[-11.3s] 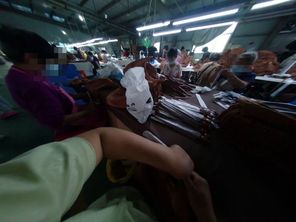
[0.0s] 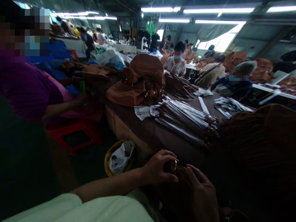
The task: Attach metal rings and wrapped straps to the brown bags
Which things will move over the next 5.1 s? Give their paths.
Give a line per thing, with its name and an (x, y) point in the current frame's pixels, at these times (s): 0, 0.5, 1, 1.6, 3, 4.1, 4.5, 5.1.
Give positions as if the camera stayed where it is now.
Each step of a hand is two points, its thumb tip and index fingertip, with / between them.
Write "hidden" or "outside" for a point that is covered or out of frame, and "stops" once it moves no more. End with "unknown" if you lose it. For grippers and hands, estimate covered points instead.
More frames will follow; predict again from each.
brown fringed bag with metal rings: (176, 197) (177, 202) (175, 201) (174, 202) (173, 202) (171, 200) (170, 200) (173, 192)
left hand: (180, 186)/(180, 161) (181, 190)/(181, 163) (180, 188)/(181, 163) (179, 186)/(180, 164) (177, 188)/(180, 168) (177, 187)/(177, 172) (177, 190)/(179, 169) (178, 181)/(179, 167)
right hand: (187, 168)/(186, 166) (185, 169)/(182, 167) (181, 169)/(179, 168) (183, 169)/(178, 168) (180, 173)/(175, 165) (178, 174)/(178, 165) (179, 174)/(176, 164) (179, 173)/(176, 173)

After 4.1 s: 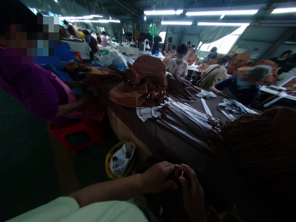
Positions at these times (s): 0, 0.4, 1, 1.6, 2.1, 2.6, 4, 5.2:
brown fringed bag with metal rings: (173, 205) (172, 204) (175, 196) (183, 177) (175, 170) (175, 182) (172, 195) (180, 196)
brown strap in white wrapping: hidden hidden hidden hidden hidden hidden (196, 179) (209, 187)
left hand: (180, 191)/(179, 175) (179, 194)/(182, 172) (181, 185)/(182, 170) (182, 179)/(181, 164) (180, 180)/(181, 165) (180, 177)/(180, 164) (182, 176)/(180, 169) (184, 186)/(181, 172)
right hand: (181, 177)/(181, 168) (182, 177)/(178, 167) (182, 176)/(179, 176) (180, 135)/(180, 137) (172, 124)/(170, 124) unknown

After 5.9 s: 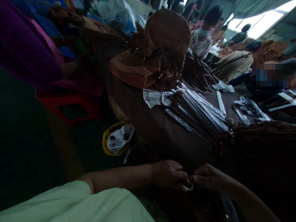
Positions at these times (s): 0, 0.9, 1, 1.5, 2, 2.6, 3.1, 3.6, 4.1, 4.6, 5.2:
brown fringed bag with metal rings: (185, 205) (180, 199) (181, 200) (179, 203) (178, 204) (174, 202) (172, 201) (173, 203) (172, 201) (170, 202) (169, 198)
brown strap in white wrapping: (227, 205) (227, 210) (226, 212) (216, 205) (217, 210) (195, 193) (193, 192) (205, 201) (195, 188) (186, 176) (187, 174)
left hand: (188, 197)/(186, 179) (190, 178)/(187, 178) (189, 171)/(183, 175) (192, 172)/(190, 179) (192, 176)/(190, 180) (187, 171)/(187, 174) (185, 169)/(182, 171) (191, 169)/(188, 178) (190, 169)/(188, 175) (185, 165)/(182, 169) (185, 162)/(184, 167)
right hand: (193, 176)/(205, 184) (193, 175)/(199, 186) (188, 174)/(194, 184) (202, 180)/(201, 187) (192, 182)/(198, 195) (188, 178)/(190, 190) (185, 177)/(190, 189) (198, 181)/(197, 193) (188, 182)/(192, 194) (188, 173)/(188, 183) (183, 173)/(185, 185)

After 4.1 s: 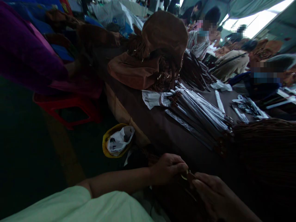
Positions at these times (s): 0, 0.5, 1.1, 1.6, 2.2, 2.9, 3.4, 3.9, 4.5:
brown fringed bag with metal rings: (173, 202) (171, 203) (171, 199) (179, 198) (185, 200) (198, 204) (194, 206) (185, 205) outside
brown strap in white wrapping: (197, 188) (187, 176) (187, 174) (220, 221) (203, 172) (219, 163) (190, 151) (175, 159) (188, 173)
left hand: (190, 169)/(189, 175) (186, 165)/(183, 169) (186, 162)/(184, 167) (191, 183)/(185, 168) (190, 172)/(186, 146) (200, 163)/(195, 143) (250, 205)/(236, 189) (230, 221)/(210, 200) outside/(225, 210)
right hand: (189, 182)/(193, 194) (189, 173)/(189, 183) (184, 173)/(186, 185) (184, 155)/(179, 157) (218, 199)/(213, 197) (257, 218)/(241, 198) (232, 213)/(235, 196) (206, 204)/(209, 194) outside/(224, 199)

